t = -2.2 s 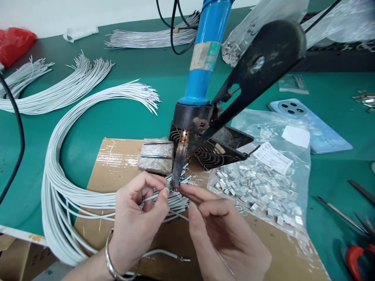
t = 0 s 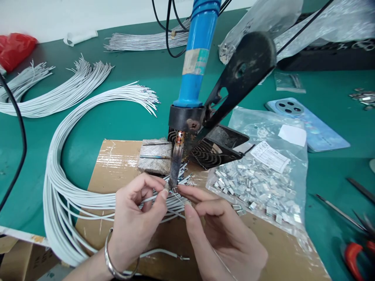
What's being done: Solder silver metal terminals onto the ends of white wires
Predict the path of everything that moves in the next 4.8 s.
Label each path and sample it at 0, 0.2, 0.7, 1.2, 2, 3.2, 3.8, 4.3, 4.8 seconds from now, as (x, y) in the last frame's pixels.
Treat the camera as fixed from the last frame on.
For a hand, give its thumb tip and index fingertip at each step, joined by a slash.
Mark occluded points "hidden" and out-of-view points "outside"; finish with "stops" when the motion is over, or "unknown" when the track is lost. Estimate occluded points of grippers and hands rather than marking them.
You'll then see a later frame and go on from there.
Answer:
right hand: (184, 206)/(188, 220) (187, 204)/(191, 221) (185, 204)/(189, 220) (184, 204)/(188, 217) (184, 204)/(186, 217) (185, 205)/(186, 217) (184, 203)/(185, 214) (185, 206)/(186, 217) (184, 206)/(185, 218)

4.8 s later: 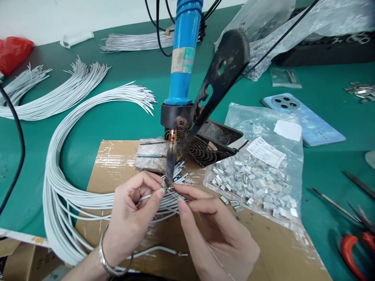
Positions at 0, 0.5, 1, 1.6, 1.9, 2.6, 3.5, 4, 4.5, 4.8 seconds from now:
white wire: (145, 197) (144, 213) (144, 230) (148, 236) (148, 236) (160, 279) stops
white wire: hidden hidden hidden hidden hidden (157, 225) (150, 232) (146, 236) (116, 236) (147, 229)
thin solder wire: (209, 246) (214, 246) (211, 260) (212, 263) (211, 262) outside (231, 280) (218, 274) (240, 263) (219, 270)
silver metal terminal: (171, 189) (172, 203) (171, 216) (172, 217) (172, 217) outside stops
left hand: (165, 187)/(165, 197) (163, 201)/(161, 213) (163, 219)/(163, 230) (165, 228)/(163, 233) (165, 225)/(162, 232) (142, 230)/(149, 233) (163, 222)/(159, 232) (163, 228)/(157, 238) (174, 267)/outside (160, 217)/(154, 232)
right hand: (181, 203)/(182, 215) (190, 197)/(183, 208) (180, 215)/(179, 233) (181, 214)/(181, 235) (179, 214)/(180, 236) (264, 219)/(255, 217) (190, 233)/(183, 226) (169, 234)/(162, 229) (194, 226)/(189, 227) (173, 231)/(167, 228)

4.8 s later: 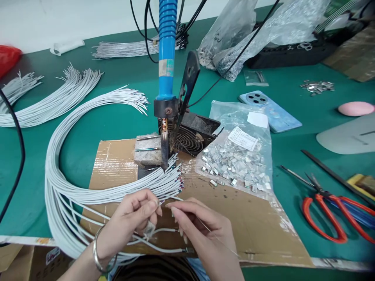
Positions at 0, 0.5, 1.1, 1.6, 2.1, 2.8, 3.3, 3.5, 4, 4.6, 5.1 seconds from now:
white wire: (149, 211) (144, 216) (145, 217) (145, 221) (144, 220) (143, 217) (147, 225) (149, 223) (143, 220) (145, 218) (145, 217)
thin solder wire: (210, 229) (202, 231) (200, 234) (203, 239) (202, 247) (209, 226) (206, 235) (201, 238) (193, 239) (203, 227) (206, 232)
silver metal terminal: (164, 210) (162, 210) (164, 213) (165, 220) (166, 227) (166, 213) (169, 214) (168, 215) (165, 207) (169, 207) (168, 208)
left hand: (160, 198)/(156, 214) (160, 202)/(155, 219) (162, 208)/(155, 222) (162, 213)/(153, 225) (165, 221)/(155, 230) (161, 211)/(156, 224) (161, 214)/(163, 225) (161, 211)/(163, 224) (166, 202)/(159, 213) stops
right hand: (172, 208)/(167, 206) (164, 210)/(158, 205) (167, 213)/(159, 210) (167, 219)/(159, 216) (173, 228)/(164, 228) (171, 216)/(163, 214) (169, 210)/(166, 222) (167, 209)/(164, 218) (172, 215)/(162, 211) (173, 208)/(170, 210) (171, 209)/(167, 209)

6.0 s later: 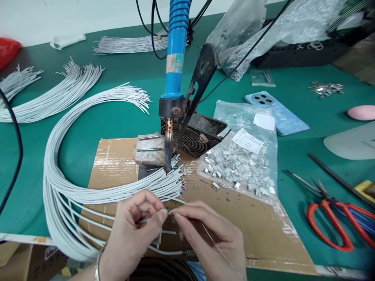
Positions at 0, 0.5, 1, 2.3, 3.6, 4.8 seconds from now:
white wire: (146, 220) (146, 219) (144, 219) (149, 218) (149, 215) (147, 190)
thin solder wire: (212, 240) (214, 238) (209, 244) (209, 233) (208, 227) hidden
silver metal terminal: (171, 213) (171, 211) (169, 211) (171, 212) (172, 210) (169, 181)
left hand: (170, 207)/(162, 218) (167, 207)/(160, 217) (168, 205)/(160, 217) (169, 210)/(163, 217) (171, 209)/(165, 214) (164, 181)/(159, 187)
right hand: (175, 213)/(171, 214) (177, 212)/(173, 212) (173, 216)/(169, 215) (175, 208)/(172, 214) (175, 205)/(174, 211) unknown

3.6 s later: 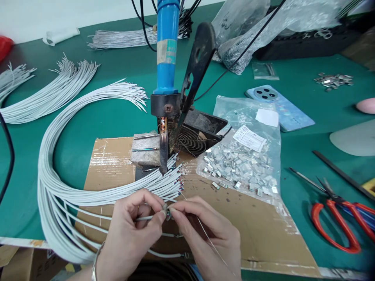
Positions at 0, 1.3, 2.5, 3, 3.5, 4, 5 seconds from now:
white wire: (145, 219) (142, 192) (142, 185) stops
thin solder wire: (206, 233) hidden (201, 217) (200, 216) (201, 217) (200, 218) (204, 220)
silver metal terminal: (168, 213) (165, 183) (165, 175) stops
left hand: (168, 212)/(161, 218) (160, 183)/(155, 189) (162, 177)/(156, 181) stops

